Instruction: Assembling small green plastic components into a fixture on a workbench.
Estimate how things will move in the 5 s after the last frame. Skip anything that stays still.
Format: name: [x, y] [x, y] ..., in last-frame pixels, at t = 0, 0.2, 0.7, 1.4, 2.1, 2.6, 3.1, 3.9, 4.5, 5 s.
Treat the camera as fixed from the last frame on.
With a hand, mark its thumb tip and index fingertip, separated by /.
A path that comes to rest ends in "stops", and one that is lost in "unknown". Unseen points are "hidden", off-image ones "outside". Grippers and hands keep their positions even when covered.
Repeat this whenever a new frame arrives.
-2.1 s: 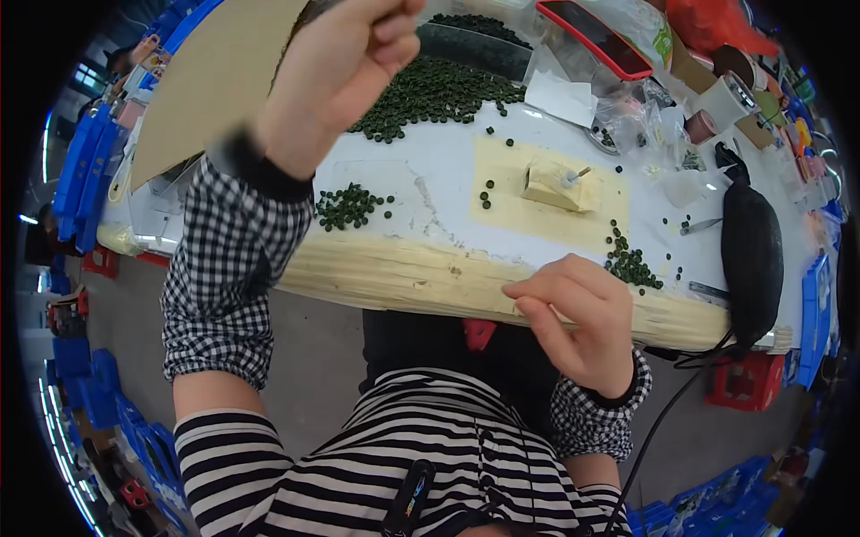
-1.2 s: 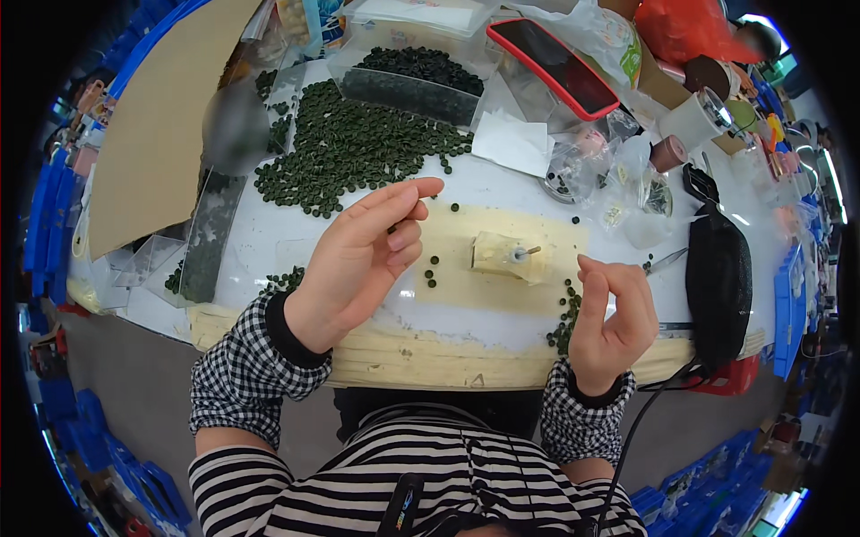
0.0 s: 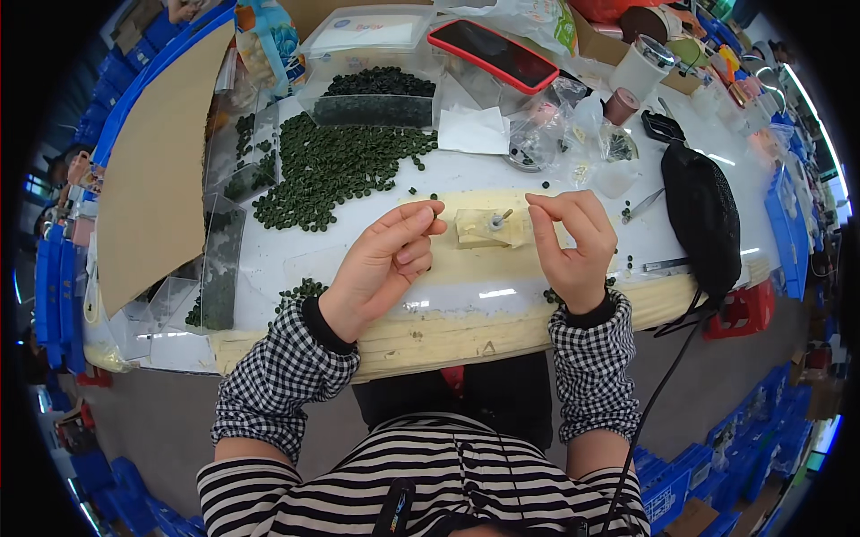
thin applicator needle with tan handle: [507, 215] [507, 215] [502, 215] [486, 223] [519, 204] [506, 213] stops
small green plastic disc: hidden [436, 217] [446, 225] [460, 249] [457, 243] [437, 222] [441, 226] [454, 246] [451, 238] [457, 236]
left hand: [420, 212]/[436, 208] [421, 216]/[441, 210] [432, 225]/[450, 218] [440, 240]/[463, 246] [441, 237]/[462, 239] [422, 220]/[442, 212] [426, 226]/[443, 218] [443, 252]/[450, 240] [439, 244]/[446, 232] [448, 251]/[452, 227]
right hand: [536, 211]/[539, 202] [522, 218]/[525, 203] [516, 223]/[518, 208] [502, 202]/[493, 209] [536, 191]/[539, 194] [569, 215]/[578, 203] [563, 262]/[566, 257] [472, 254]/[473, 242] [465, 258]/[465, 236] [469, 256]/[467, 233]

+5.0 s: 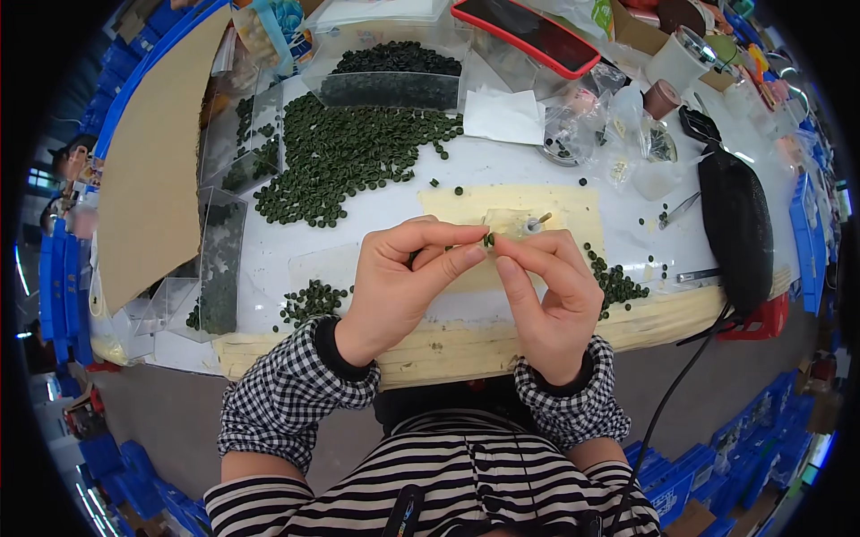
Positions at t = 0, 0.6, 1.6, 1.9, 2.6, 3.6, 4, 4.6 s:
right hand: [501, 265]/[501, 239] [498, 272]/[497, 240] [499, 280]/[495, 243] stops

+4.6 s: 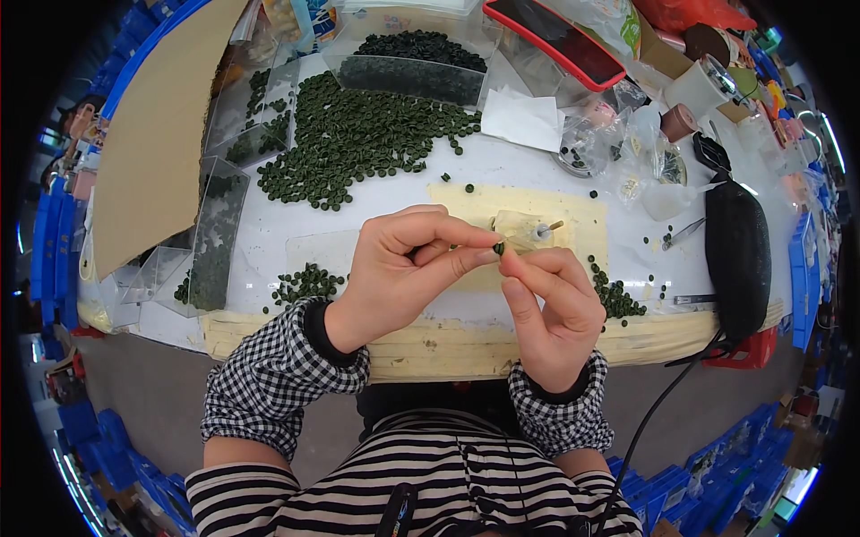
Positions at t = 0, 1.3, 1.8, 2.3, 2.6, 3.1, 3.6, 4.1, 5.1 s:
thin applicator needle with tan handle: [556, 226] [556, 226] [556, 226] [556, 226] [556, 226] [581, 233] [543, 257] [538, 248] [560, 232]
small green plastic disc: [497, 248] [500, 250] [495, 252] [463, 268] stops
small green plastic cap: [501, 248] [504, 251] [499, 252] [463, 268] stops
left hand: [479, 262]/[489, 239] [483, 263]/[493, 239] [477, 261]/[491, 241] [453, 266]/[457, 254] [448, 214]/[472, 207] [459, 212]/[489, 231] [467, 224]/[491, 240] [476, 241]/[498, 235] [471, 240]/[491, 233]
right hand: [504, 284]/[506, 250] [507, 284]/[510, 249] [505, 284]/[504, 253] [560, 265]/[566, 239] [588, 246]/[597, 222] [590, 236]/[601, 226] [551, 256]/[561, 246] [551, 244]/[558, 242] [575, 227]/[588, 226]

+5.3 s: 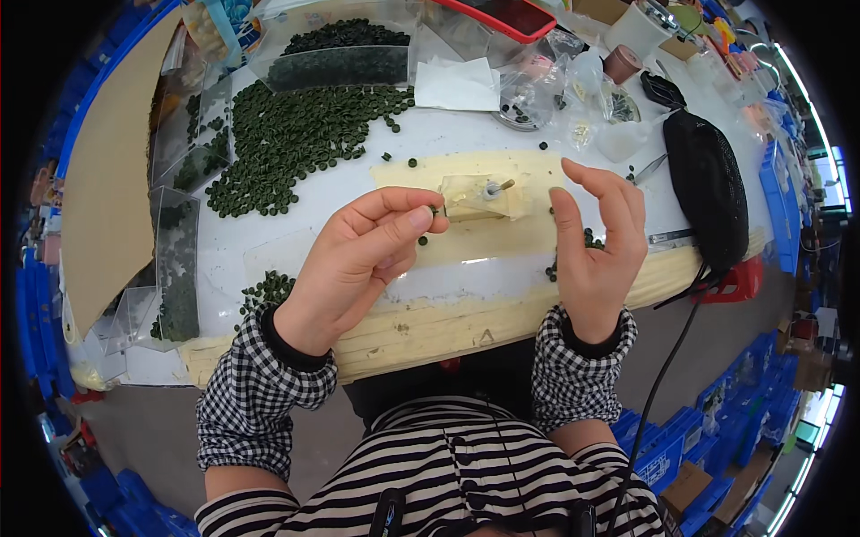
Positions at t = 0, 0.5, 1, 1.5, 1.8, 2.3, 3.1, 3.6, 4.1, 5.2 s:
small green plastic disc: [434, 211] [432, 208] [444, 225] [455, 241] [453, 231] stops
small green plastic cap: hidden hidden [505, 239] [462, 239] [459, 231] [456, 228] stops
left hand: [418, 215]/[440, 201] [418, 214]/[434, 199] [432, 229]/[443, 215] [446, 248]/[450, 228] [443, 242]/[446, 223] [438, 245]/[441, 228] [439, 239]/[439, 211] [438, 241]/[442, 213] stops
right hand: [561, 195]/[571, 179] [567, 224]/[572, 218] [512, 247]/[515, 235] [466, 246]/[469, 233] [469, 247]/[467, 228] [469, 257]/[464, 231] [464, 261]/[456, 218] [464, 263]/[459, 218] [464, 266]/[456, 224] [467, 263]/[456, 225]

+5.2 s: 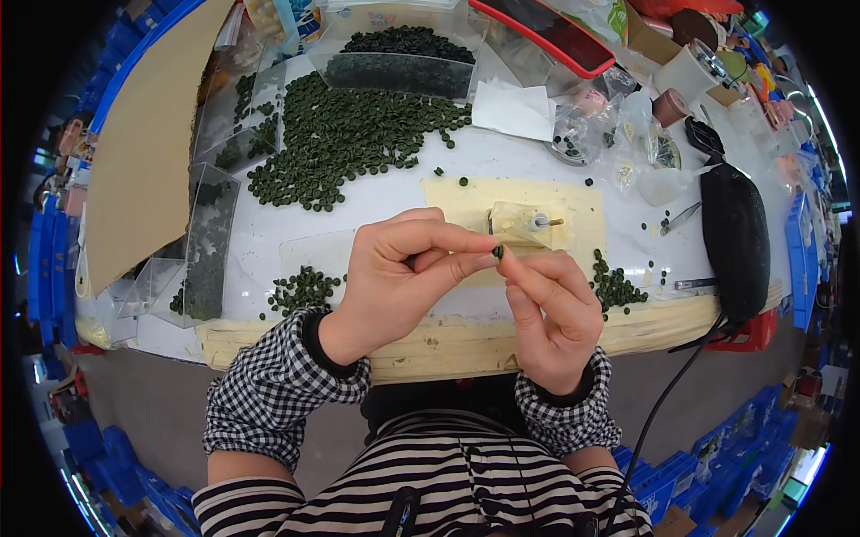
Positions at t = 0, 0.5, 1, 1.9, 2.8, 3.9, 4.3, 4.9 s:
thin applicator needle with tan handle: [556, 223] [556, 223] [556, 223] [556, 223] [555, 221] [546, 250] [540, 248] [573, 227]
small green plastic disc: [497, 251] [496, 251] [498, 254] [468, 282] stops
small green plastic cap: [500, 251] [500, 251] [501, 254] [468, 282] stops
left hand: [478, 266]/[489, 243] [478, 266]/[489, 243] [479, 267]/[491, 244] [465, 284]/[467, 270] [436, 184]/[471, 187] [475, 233]/[505, 241] [475, 231]/[504, 254] [475, 235]/[500, 249]

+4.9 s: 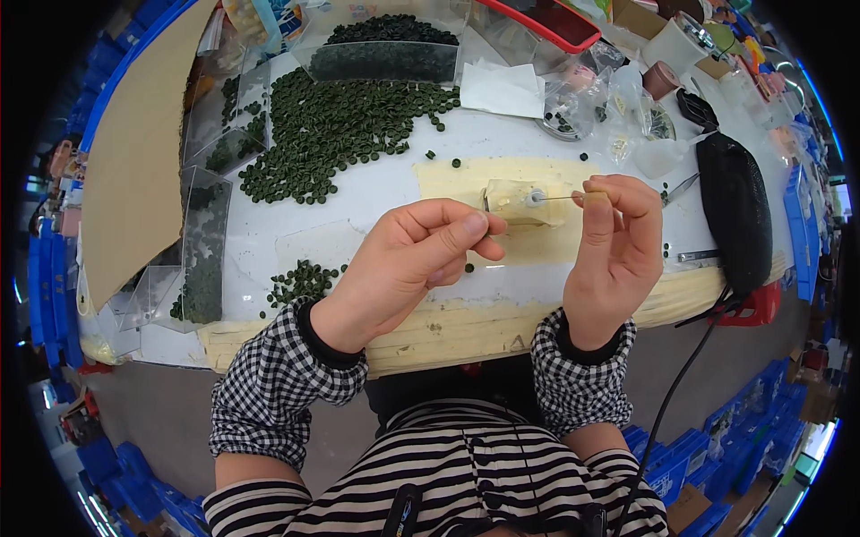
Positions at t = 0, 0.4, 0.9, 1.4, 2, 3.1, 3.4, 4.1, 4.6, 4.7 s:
thin applicator needle with tan handle: [570, 197] [541, 182] stops
small green plastic disc: [475, 222] [468, 214] [470, 217] [477, 218] [496, 241] [485, 225] [494, 221] [492, 231] stops
small green plastic cap: hidden hidden hidden hidden [504, 237] [489, 226] [498, 222] [496, 231] stops
left hand: [471, 214]/[498, 227] [455, 210]/[476, 203] [461, 219]/[474, 203] [463, 220]/[479, 209] [479, 241]/[495, 235] [470, 221]/[481, 230] [483, 234]/[489, 212] [476, 247]/[485, 220] [475, 244]/[490, 215] [479, 245]/[494, 216]
right hand: [587, 197]/[590, 190] [569, 196]/[581, 176] [610, 236]/[618, 234] [603, 237]/[612, 235] [508, 242]/[517, 235] [493, 257]/[493, 223] [500, 253]/[502, 220] [496, 266]/[497, 228] stops

